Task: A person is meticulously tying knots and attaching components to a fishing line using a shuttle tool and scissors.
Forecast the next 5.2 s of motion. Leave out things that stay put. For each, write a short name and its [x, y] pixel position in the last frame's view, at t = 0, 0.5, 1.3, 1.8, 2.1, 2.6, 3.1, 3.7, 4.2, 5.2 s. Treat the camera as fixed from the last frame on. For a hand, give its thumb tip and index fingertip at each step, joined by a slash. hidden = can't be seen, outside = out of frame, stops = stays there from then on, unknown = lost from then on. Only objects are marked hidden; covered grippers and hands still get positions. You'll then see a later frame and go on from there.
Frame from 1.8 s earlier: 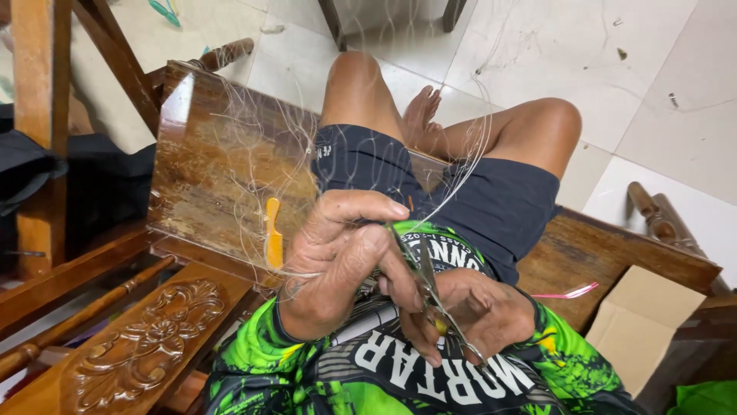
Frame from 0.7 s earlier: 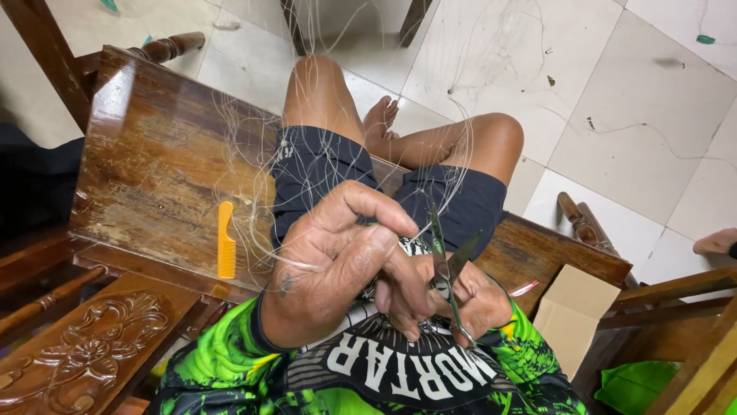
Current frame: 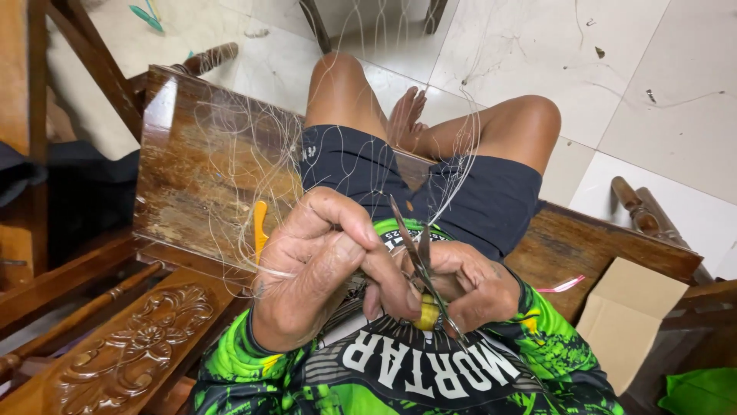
metal scissors: [424, 277] [406, 273] [392, 280] [390, 279] [390, 284] [435, 301] [415, 291] [401, 286] [411, 307] [546, 207]
clear nylon fishing net: [346, 161] [355, 162] [348, 165] [345, 163] [346, 164] [340, 165] [333, 168] [313, 179] [318, 178] [328, 162]
left hand: [353, 243]/[366, 244] [337, 274]/[353, 271] [339, 285]/[346, 282] [353, 282]/[358, 277] [355, 285]/[358, 283] [342, 266]/[349, 266] [363, 284]/[369, 280] [365, 285]/[369, 282] [341, 276]/[350, 273] [340, 257]/[353, 265]
right hand: [449, 325]/[389, 299] [446, 329]/[411, 312] [429, 329]/[392, 309] [422, 329]/[398, 303] [419, 335]/[397, 312] [465, 352]/[423, 309] [443, 340]/[399, 312] [417, 331]/[410, 302] [444, 357]/[416, 320] [465, 300]/[448, 280]

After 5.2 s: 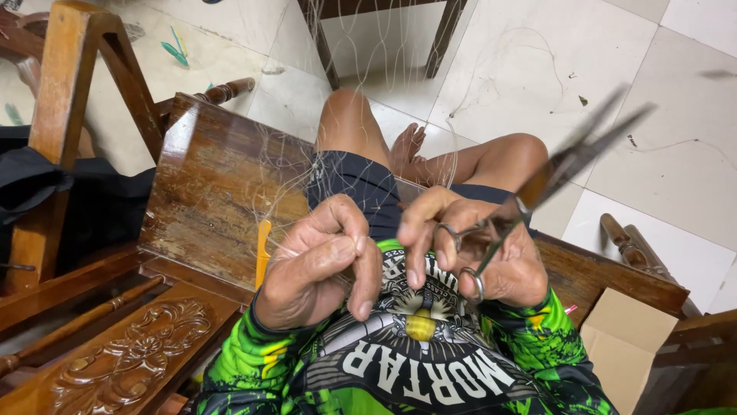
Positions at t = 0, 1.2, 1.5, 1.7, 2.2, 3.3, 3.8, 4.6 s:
metal scissors: [524, 202] [527, 253] [392, 289] [371, 273] [388, 279] [488, 209] [553, 224] [530, 193]
clear nylon fishing net: [346, 161] [310, 161] [293, 161] [287, 160] [285, 157] [310, 159] [310, 157] [324, 169]
left hand: [351, 243]/[362, 251] [294, 224]/[298, 228] [248, 218]/[255, 221] [232, 219]/[239, 223] [275, 224]/[275, 232] [328, 222]/[336, 215] [331, 212]/[336, 205] [365, 232]/[384, 204]
right hand: [459, 281]/[444, 266] [462, 288]/[452, 273] [411, 304]/[404, 291] [401, 299]/[397, 289] [418, 307]/[393, 277] [451, 285]/[423, 249] [496, 300]/[470, 250] [480, 264]/[460, 231]

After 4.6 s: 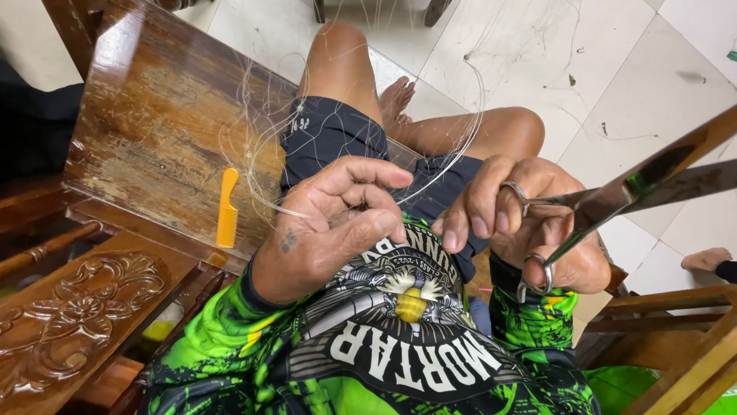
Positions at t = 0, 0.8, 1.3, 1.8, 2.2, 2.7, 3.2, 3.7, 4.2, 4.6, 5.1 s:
metal scissors: [610, 199] [619, 191] [628, 176] [617, 174] [600, 191] [579, 262] [400, 291] [398, 258] [392, 256] [392, 255] [412, 274]
clear nylon fishing net: [340, 127] [342, 127] [345, 133] [350, 132] [357, 130] [349, 129] [321, 123] [314, 129] [324, 129] [328, 123] [337, 122]
left hand: [389, 215]/[407, 180] [374, 191]/[377, 199] [394, 217]/[409, 201] [394, 213]/[396, 219] [388, 220]/[392, 225] [354, 206]/[363, 215] [351, 196]/[359, 198] [353, 209]/[361, 209] [355, 209]/[361, 219] [349, 209]/[354, 222] [344, 211]/[349, 225]
right hand: [528, 272]/[506, 229] [547, 263]/[521, 217] [562, 257]/[532, 207] [550, 252]/[522, 209] [527, 266]/[504, 225] [514, 291]/[502, 263] [415, 307]/[390, 289] [411, 282]/[392, 263] [400, 281]/[391, 256] [398, 282]/[398, 254] [418, 292]/[411, 263]

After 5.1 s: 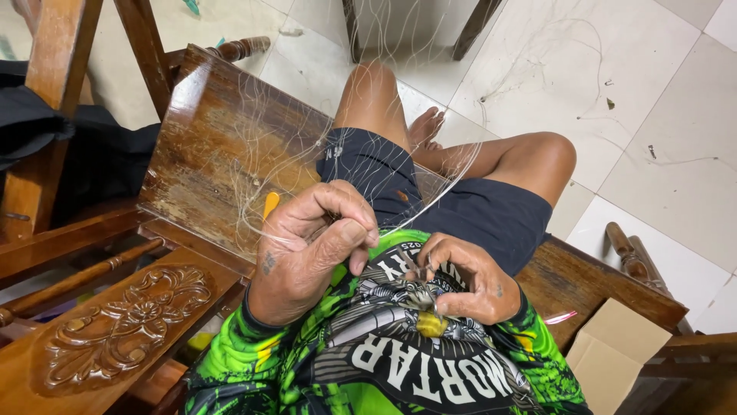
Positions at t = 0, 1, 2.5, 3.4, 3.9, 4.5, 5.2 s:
metal scissors: [421, 277] [404, 254] [520, 285] [531, 282] stops
clear nylon fishing net: [357, 144] [361, 158] [368, 158] [386, 134] [380, 143] [418, 132] [402, 157]
orange netting shuttle: [402, 196] [402, 196] hidden hidden [646, 305] hidden hidden
left hand: [362, 219]/[367, 232] [384, 244]/[382, 243] [329, 231]/[337, 234] [327, 212]/[334, 216] [342, 192]/[343, 197] [364, 222]/[372, 230] [415, 249]/[414, 253]
right hand: [436, 303]/[431, 276] [418, 283]/[421, 262] [516, 292]/[519, 294] [419, 214]/[409, 224] outside/[657, 408] [448, 296]/[438, 284] [405, 312]/[399, 298]

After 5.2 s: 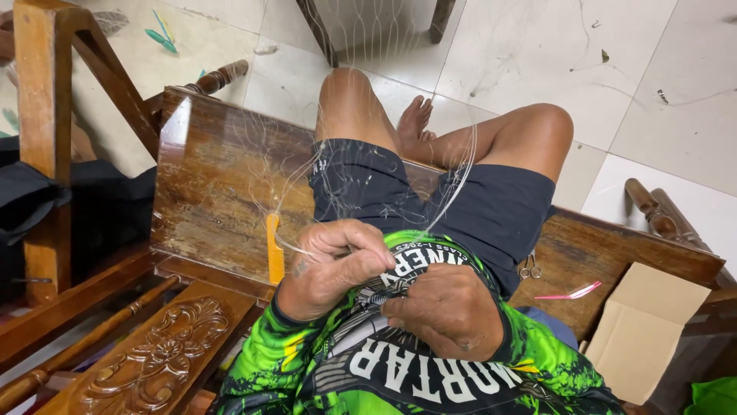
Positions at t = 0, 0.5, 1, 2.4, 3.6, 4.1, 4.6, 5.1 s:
clear nylon fishing net: [357, 167] [359, 166] [350, 159] [310, 153] [329, 173] [321, 163] [341, 164] [340, 164]
left hand: [385, 258]/[388, 261] [386, 266]/[385, 271] [361, 231]/[373, 221] [322, 206]/[323, 220] [377, 240]/[381, 240] [370, 246]/[374, 248] [399, 265]/[414, 269] [404, 242]/[426, 225]
right hand: [389, 320]/[382, 307] [386, 328]/[378, 315] [395, 354]/[391, 338] [471, 356]/[452, 342] [437, 286]/[422, 287] [440, 275]/[423, 275] [408, 265]/[395, 245] [413, 259]/[410, 263]

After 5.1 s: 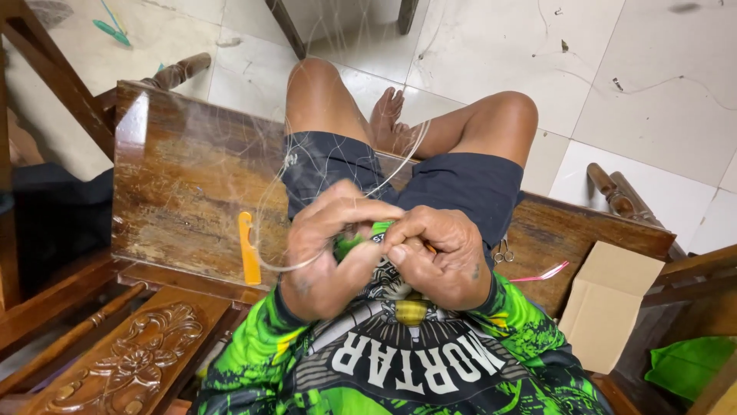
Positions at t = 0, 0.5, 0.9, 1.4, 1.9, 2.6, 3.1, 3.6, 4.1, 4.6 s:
clear nylon fishing net: [311, 156] [311, 159] [319, 162] [318, 157] [331, 154] [336, 122] [354, 66] [351, 70] [350, 73] [365, 89]
orange netting shuttle: [431, 247] [440, 246] [455, 244] [442, 241] [445, 246] [448, 246] [441, 229] [434, 215] [428, 202] [375, 210]
left hand: [382, 232]/[402, 213] [397, 281]/[392, 208] [383, 250]/[387, 254] [387, 248]/[393, 240] [401, 281]/[390, 236] [291, 158]/[298, 144] [401, 230]/[403, 206] [372, 206]/[378, 207] [371, 219]/[377, 219] [390, 255]/[396, 263]
right hand: [391, 249]/[389, 253] [398, 250]/[390, 244] [407, 246]/[400, 242] [401, 245]/[392, 242] [404, 251]/[397, 249] [399, 249]/[397, 248] [398, 225]/[392, 221] [410, 215]/[403, 216] [457, 165]/[428, 151] [376, 168]/[343, 166]

